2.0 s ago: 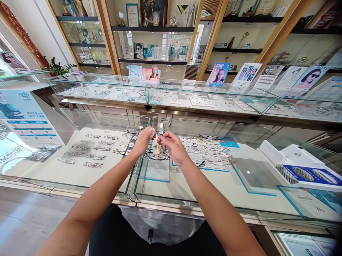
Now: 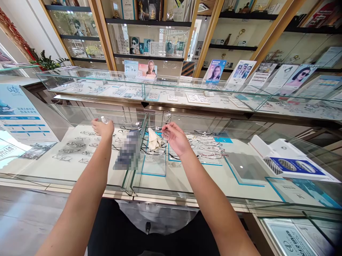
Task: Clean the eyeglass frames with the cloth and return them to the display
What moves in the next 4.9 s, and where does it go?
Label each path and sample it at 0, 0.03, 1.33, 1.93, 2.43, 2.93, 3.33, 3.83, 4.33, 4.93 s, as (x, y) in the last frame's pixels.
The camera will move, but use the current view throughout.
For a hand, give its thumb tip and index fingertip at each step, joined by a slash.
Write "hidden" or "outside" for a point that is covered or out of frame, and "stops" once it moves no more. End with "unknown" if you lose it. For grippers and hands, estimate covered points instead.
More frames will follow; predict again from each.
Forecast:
beige cleaning cloth: (154, 140) (154, 140) (152, 138) (155, 138) (161, 142) (162, 143) (155, 142) (156, 144) (156, 145) (160, 144)

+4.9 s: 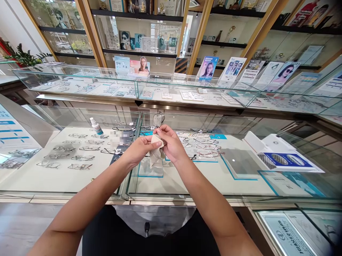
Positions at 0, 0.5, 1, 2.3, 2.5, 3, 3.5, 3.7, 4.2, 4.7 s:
thin dark-rimmed eyeglasses: (158, 127) (157, 126) (156, 125) (154, 126) (155, 125) (156, 126) (161, 125) (161, 126) (152, 135) (151, 136)
beige cleaning cloth: (156, 150) (154, 148) (152, 149) (152, 148) (151, 149) (150, 147) (151, 143) (147, 142) (143, 140) (144, 142)
left hand: (164, 143)/(162, 145) (163, 140)/(161, 140) (152, 131)/(155, 140) (155, 132)/(153, 141) (156, 134)/(155, 141) (155, 133)/(154, 142) (148, 126)/(151, 137) (142, 122)/(149, 131) (137, 117)/(145, 123) (145, 124)/(149, 131)
right hand: (157, 129)/(160, 133) (157, 130)/(159, 134) (156, 130)/(153, 133) (155, 130)/(154, 131) (156, 129)/(155, 129) (155, 130)/(151, 133) (162, 126)/(160, 128) (162, 126)/(160, 128) (153, 134)/(152, 137) (150, 137)/(150, 142)

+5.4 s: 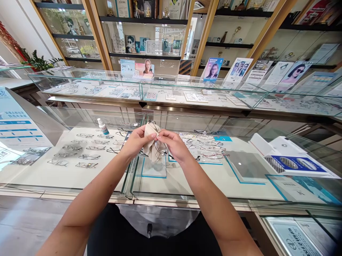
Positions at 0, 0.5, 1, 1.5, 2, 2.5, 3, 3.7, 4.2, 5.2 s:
thin dark-rimmed eyeglasses: (157, 137) (156, 138) (150, 142) (157, 137) (152, 142) (155, 139) (157, 136) (160, 132) (164, 130) (157, 134)
beige cleaning cloth: (152, 141) (150, 140) (145, 145) (152, 142) (145, 143) (150, 142) (152, 142) (150, 141) (157, 133) (148, 130)
left hand: (158, 134)/(156, 132) (157, 131)/(153, 133) (151, 126)/(148, 136) (154, 130)/(154, 132) (149, 125)/(147, 136) (156, 130)/(150, 134) (156, 131)/(153, 132) (141, 118)/(146, 125) (152, 129)/(154, 120) (155, 128)/(152, 125)
right hand: (156, 136)/(157, 140) (154, 136)/(154, 143) (146, 142)/(148, 149) (157, 133)/(157, 140) (149, 138)/(150, 147) (153, 135)/(154, 145) (156, 133)/(156, 142) (161, 130)/(161, 137) (165, 127)/(164, 133) (157, 134)/(159, 141)

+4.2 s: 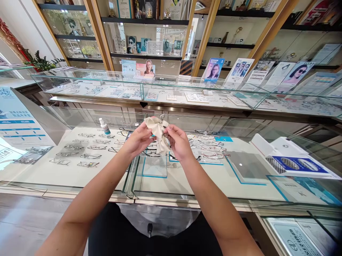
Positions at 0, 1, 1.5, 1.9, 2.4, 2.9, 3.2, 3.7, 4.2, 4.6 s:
thin dark-rimmed eyeglasses: (165, 129) (158, 134) (154, 135) (157, 134) (167, 128) (164, 130) (156, 130) (159, 137) (160, 132) (158, 121)
beige cleaning cloth: (158, 132) (149, 130) (145, 129) (148, 129) (158, 137) (155, 138) (140, 131) (146, 138) (144, 136) (130, 125)
left hand: (153, 129)/(155, 120) (156, 128)/(153, 125) (151, 125)/(145, 123) (156, 129)/(148, 124) (166, 138)/(163, 134) (160, 133)/(157, 128) (147, 128)/(150, 127) (164, 142)/(158, 125) (159, 137)/(153, 122) (149, 122)/(135, 109)
right hand: (166, 127)/(165, 133) (158, 134)/(160, 140) (153, 138)/(156, 145) (155, 134)/(157, 142) (168, 126)/(166, 132) (165, 128)/(164, 134) (172, 126)/(172, 135) (165, 136)/(169, 145) (173, 130)/(170, 134) (179, 124)/(176, 114)

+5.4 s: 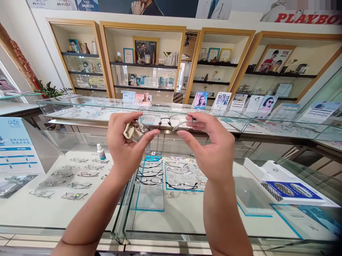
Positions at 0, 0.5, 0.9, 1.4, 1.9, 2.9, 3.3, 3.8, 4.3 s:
left hand: (160, 130)/(143, 115) (162, 130)/(147, 115) (159, 129)/(139, 114) (161, 130)/(140, 115) (159, 128)/(141, 115) (158, 129)/(141, 113) (156, 128)/(140, 112) (156, 126)/(139, 111) (154, 125)/(138, 110)

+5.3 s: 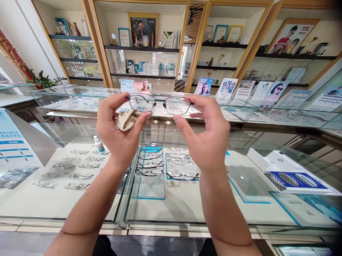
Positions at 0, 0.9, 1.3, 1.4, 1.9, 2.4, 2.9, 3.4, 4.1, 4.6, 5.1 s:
right hand: (179, 117)/(182, 99) (177, 116)/(181, 98) (177, 114)/(181, 100) (177, 114)/(182, 99) (177, 114)/(184, 98) (179, 114)/(185, 97) (174, 116)/(180, 100) stops

